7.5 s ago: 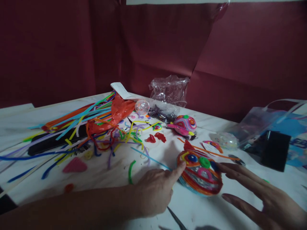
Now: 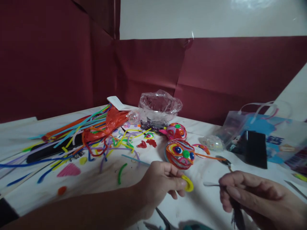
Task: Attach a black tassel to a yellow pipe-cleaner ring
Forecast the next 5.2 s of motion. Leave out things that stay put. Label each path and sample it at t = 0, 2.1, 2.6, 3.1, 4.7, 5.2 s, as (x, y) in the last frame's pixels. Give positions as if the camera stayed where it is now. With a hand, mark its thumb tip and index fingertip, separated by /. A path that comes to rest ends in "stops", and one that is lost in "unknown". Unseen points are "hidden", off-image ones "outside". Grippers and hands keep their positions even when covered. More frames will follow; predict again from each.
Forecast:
yellow pipe-cleaner ring: (188, 184) (186, 190) (179, 178) (182, 183) hidden hidden
black tassel with loop: hidden hidden outside hidden (197, 199) (189, 206)
left hand: (188, 184)/(185, 182) (185, 191)/(186, 188) (182, 180)/(183, 179) (180, 180)/(190, 184) (180, 183)/(178, 188) (176, 177)/(175, 179)

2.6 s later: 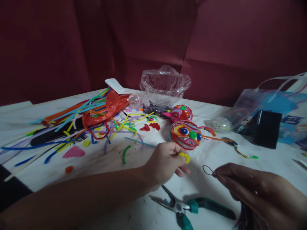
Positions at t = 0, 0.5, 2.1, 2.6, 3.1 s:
yellow pipe-cleaner ring: (184, 158) (188, 162) hidden hidden (172, 150)
black tassel with loop: (245, 211) hidden (203, 176) (194, 182) (189, 179)
small yellow disc: hidden hidden outside (197, 204) (211, 177)
left hand: (187, 159)/(189, 158) (186, 159)/(196, 163) (185, 162)/(183, 166) (181, 156)/(180, 159) (181, 156)/(178, 159)

